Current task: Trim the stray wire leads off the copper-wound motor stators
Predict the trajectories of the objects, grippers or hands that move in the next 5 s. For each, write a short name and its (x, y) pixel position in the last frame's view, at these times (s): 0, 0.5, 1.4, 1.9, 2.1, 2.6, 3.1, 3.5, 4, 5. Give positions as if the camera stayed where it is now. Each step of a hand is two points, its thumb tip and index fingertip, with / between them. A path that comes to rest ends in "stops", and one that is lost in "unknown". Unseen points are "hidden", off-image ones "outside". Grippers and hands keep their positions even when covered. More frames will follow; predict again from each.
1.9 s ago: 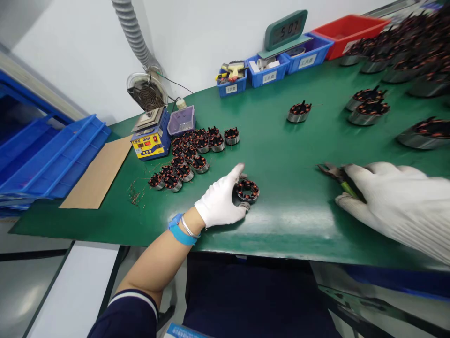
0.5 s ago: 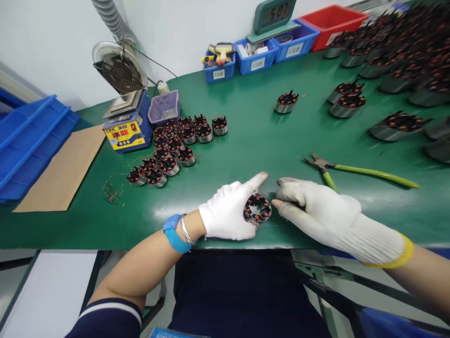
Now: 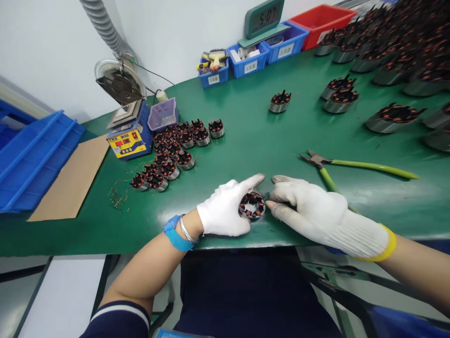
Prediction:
copper-wound motor stator: (252, 206) (250, 202) (255, 209) (260, 212) (265, 211) (260, 211) (252, 205) (252, 206) (249, 206) (254, 214)
left hand: (245, 221)/(260, 175) (267, 219)/(243, 160) (269, 230)/(253, 161) (273, 233)/(252, 160) (272, 233)/(251, 161) (269, 232)/(260, 166) (261, 221)/(249, 162) (269, 212)/(265, 191) (256, 210)/(254, 200) (260, 214)/(256, 210)
right hand: (266, 199)/(276, 211) (267, 193)/(259, 188) (281, 189)/(272, 180) (263, 197)/(249, 187) (264, 195)/(254, 187) (294, 190)/(289, 186) (268, 206)/(268, 204) (272, 202)/(279, 213) (266, 203)/(264, 175) unknown

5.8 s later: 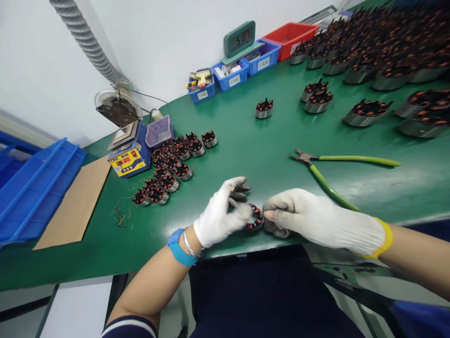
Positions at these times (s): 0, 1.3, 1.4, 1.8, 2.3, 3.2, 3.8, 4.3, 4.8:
copper-wound motor stator: (253, 218) (264, 218) (266, 218) (267, 221) (264, 218) (257, 213) (264, 218) (262, 210) (258, 218)
left hand: (257, 212)/(246, 180) (273, 226)/(265, 208) (271, 224)/(264, 212) (268, 219)/(265, 214) (268, 218)/(264, 214) (254, 198)/(252, 193) (263, 239)/(238, 228) (270, 243)/(261, 212) (269, 229)/(262, 207)
right hand: (259, 214)/(279, 228) (260, 210)/(279, 220) (258, 213)/(283, 224) (269, 215)/(305, 224) (257, 221)/(276, 220) (255, 207)/(290, 229) (267, 206)/(294, 225) (262, 202)/(287, 224) (262, 208)/(284, 226)

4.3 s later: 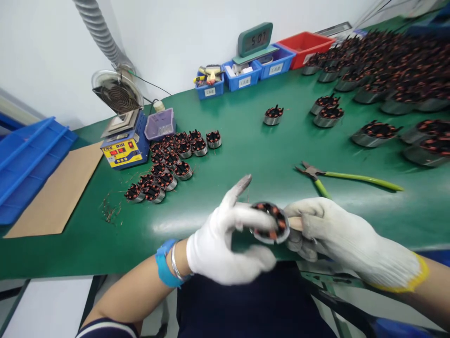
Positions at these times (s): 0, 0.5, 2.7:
green-handled cutting pliers: (328, 178) (328, 178) (294, 216)
copper-wound motor stator: (269, 223) (262, 230) (227, 201)
left hand: (277, 261)/(267, 226) (273, 244)/(266, 218) (231, 196)/(234, 201)
right hand: (271, 216)/(292, 240) (271, 222)/(289, 242) (281, 221)/(268, 211)

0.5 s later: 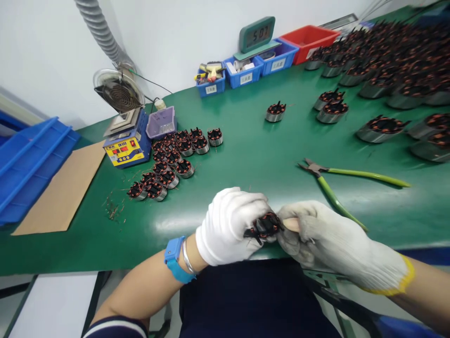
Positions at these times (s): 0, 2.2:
green-handled cutting pliers: (332, 177) (297, 214)
copper-wound motor stator: (264, 227) (229, 198)
left hand: (276, 241)/(269, 216) (234, 194)/(236, 199)
right hand: (273, 219)/(292, 239) (284, 218)/(270, 208)

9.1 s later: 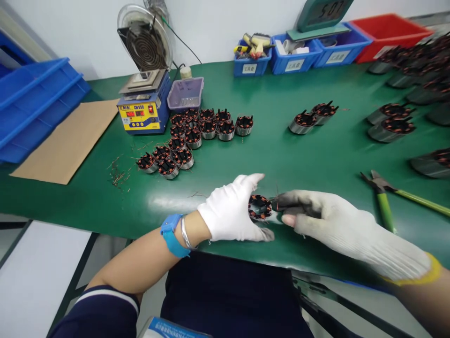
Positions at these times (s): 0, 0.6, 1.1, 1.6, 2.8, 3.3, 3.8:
copper-wound motor stator: (259, 207) (258, 204) (261, 207) (267, 217) (269, 224) (273, 230) (275, 228)
left hand: (269, 232)/(262, 174) (277, 236)/(265, 184) (271, 222)/(268, 197) (279, 234)/(270, 198) (291, 236)/(284, 220) (281, 233)/(278, 228) (282, 235)/(277, 229)
right hand: (271, 212)/(269, 204) (272, 211)/(278, 225) (281, 197)/(285, 209) unknown

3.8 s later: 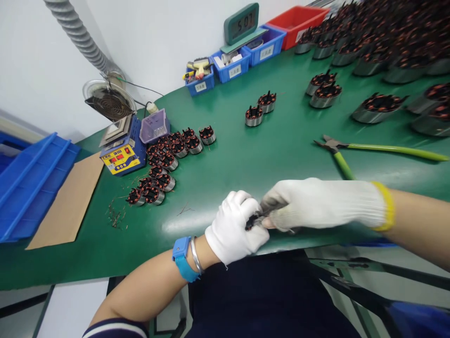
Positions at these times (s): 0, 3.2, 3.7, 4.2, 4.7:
green-handled cutting pliers: (351, 152) (351, 152) (317, 185) (275, 226) (275, 225)
copper-wound motor stator: (254, 220) (230, 199) (227, 196) (232, 199) (236, 203)
left hand: (262, 223)/(257, 220) (242, 201)/(237, 186) (231, 194)/(233, 196) (236, 195)/(239, 198) (241, 201)/(243, 201)

